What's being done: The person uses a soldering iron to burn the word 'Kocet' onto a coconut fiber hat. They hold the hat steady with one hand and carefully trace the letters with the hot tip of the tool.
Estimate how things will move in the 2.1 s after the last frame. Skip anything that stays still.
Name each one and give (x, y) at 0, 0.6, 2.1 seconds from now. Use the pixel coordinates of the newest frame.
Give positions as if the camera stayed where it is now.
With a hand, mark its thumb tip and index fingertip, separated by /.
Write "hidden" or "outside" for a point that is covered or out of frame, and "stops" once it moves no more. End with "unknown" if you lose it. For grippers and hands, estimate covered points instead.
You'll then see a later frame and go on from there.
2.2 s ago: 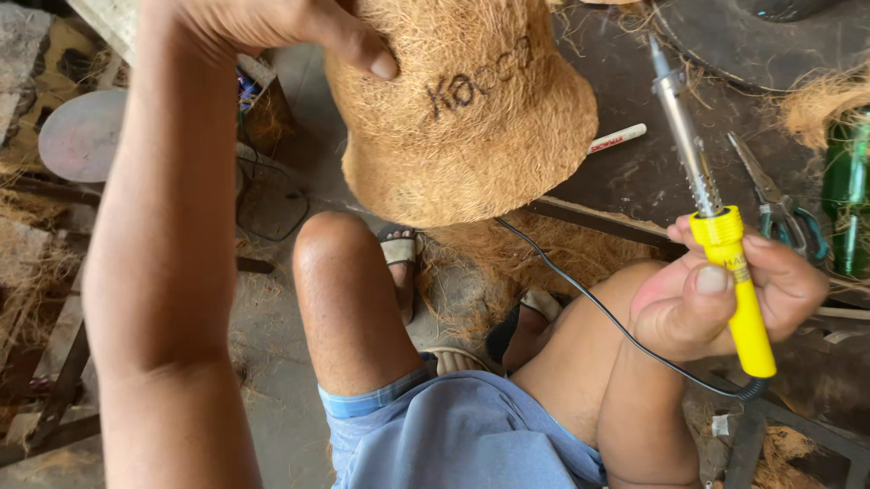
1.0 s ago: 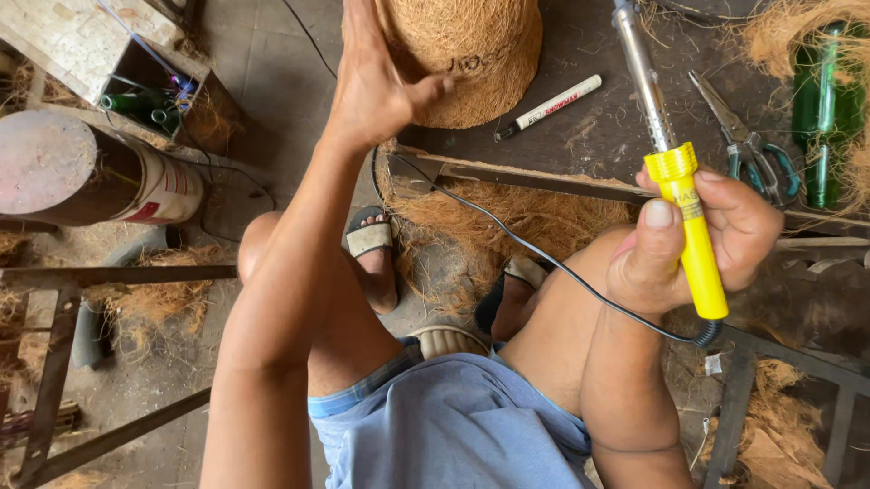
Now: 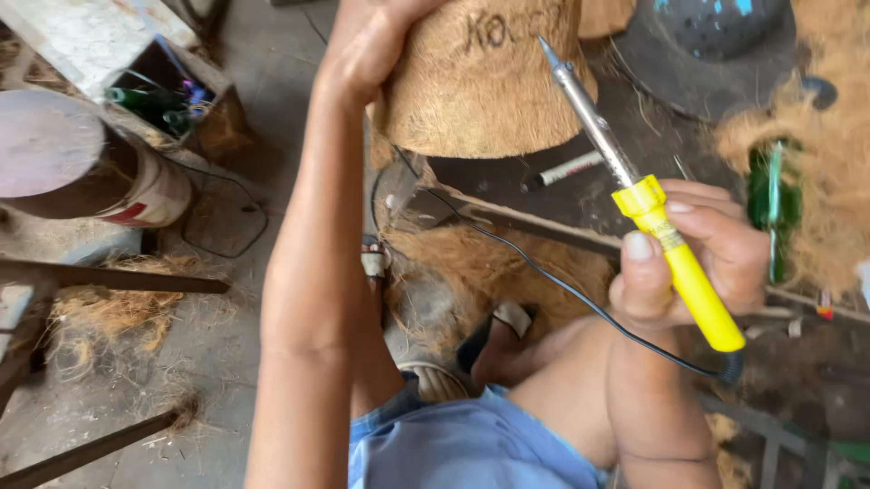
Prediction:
coconut fiber hat with lettering: (483, 71) (454, 16) (463, 39)
yellow-handled soldering iron: (639, 198) (637, 166) (610, 169)
right hand: (651, 240)/(691, 221) (646, 197)/(693, 186) (619, 204)/(660, 186)

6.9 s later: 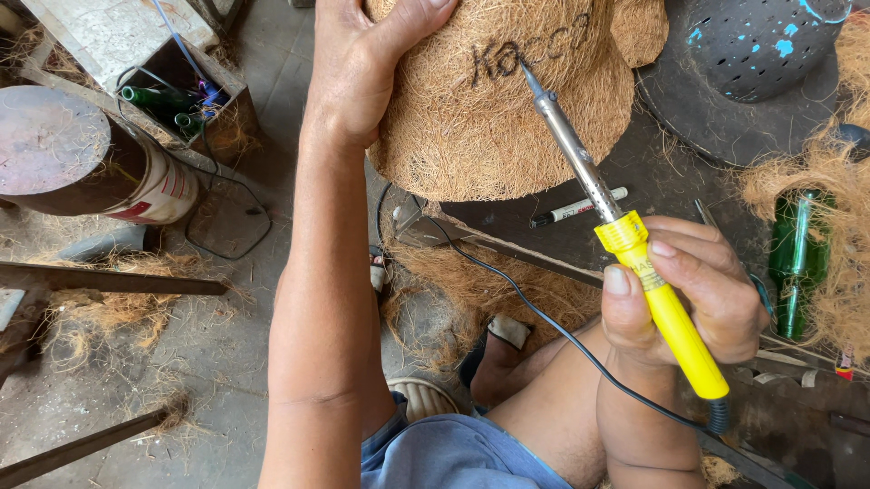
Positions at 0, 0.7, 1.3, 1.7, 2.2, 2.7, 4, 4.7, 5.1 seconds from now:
coconut fiber hat with lettering: hidden (497, 89) (497, 90) (499, 92) (501, 95) (501, 95) (497, 104) (485, 110) (484, 112)
right hand: (624, 272)/(672, 259) (625, 270)/(668, 260) (625, 270)/(668, 260) (630, 270)/(676, 260) (634, 272)/(679, 262) (636, 276)/(679, 264) (641, 277)/(678, 260) stops

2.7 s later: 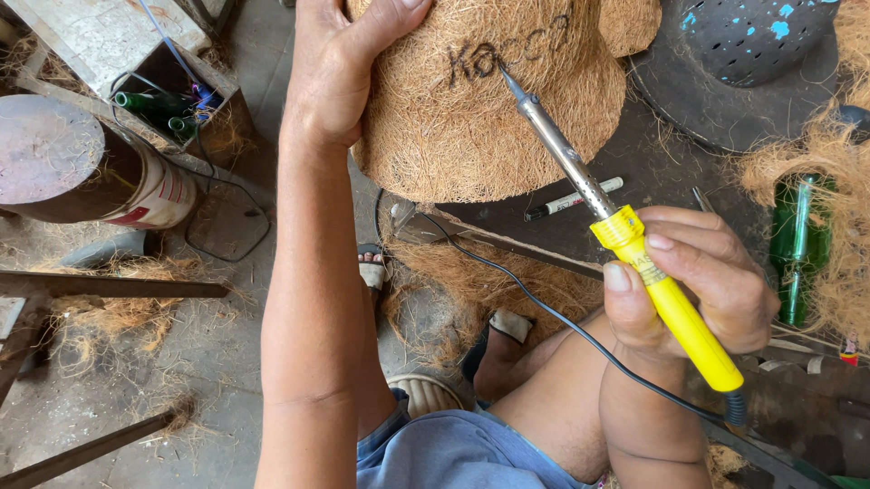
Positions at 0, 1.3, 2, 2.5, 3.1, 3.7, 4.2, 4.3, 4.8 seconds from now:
coconut fiber hat with lettering: (484, 88) (482, 98) (472, 104) (471, 107) (471, 109) (471, 110) (470, 111) (470, 108) (499, 78)
yellow-handled soldering iron: (617, 227) (620, 228) (624, 230) (624, 229) (626, 228) (626, 228) (628, 230) (634, 232) (648, 221)
left hand: (422, 3)/outside (424, 15)/(394, 1) (422, 25)/(397, 9) (425, 29)/(400, 19) (425, 31)/(394, 22) (428, 32)/(403, 23) (429, 32)/(406, 22) (427, 29)/(403, 18) outside
right hand: (625, 268)/(668, 254) (630, 268)/(667, 250) (633, 268)/(671, 244) (636, 268)/(673, 243) (637, 268)/(675, 243) (639, 267)/(675, 245) (642, 268)/(677, 247) (650, 270)/(684, 245) (654, 264)/(701, 247)

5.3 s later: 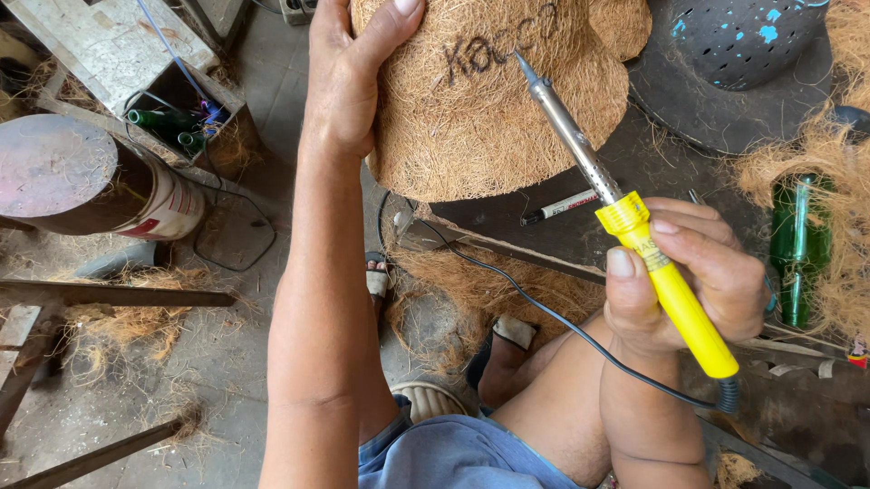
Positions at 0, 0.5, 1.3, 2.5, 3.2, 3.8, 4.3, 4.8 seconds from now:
yellow-handled soldering iron: (623, 213) (624, 216) (622, 211) (618, 213) (608, 212) (605, 211) (610, 215) (614, 215)
left hand: (412, 8)/outside (412, 12)/outside (413, 17)/(392, 0) (412, 23)/(386, 8) (412, 24)/(383, 11) (411, 24)/(385, 12) (415, 20)/(396, 4) (413, 22)/(393, 8)
right hand: (628, 255)/(676, 240) (630, 255)/(678, 240) (628, 252)/(674, 237) (626, 252)/(668, 234) (612, 254)/(652, 236) (609, 254)/(649, 236) (615, 260)/(658, 244) (615, 259)/(662, 245)

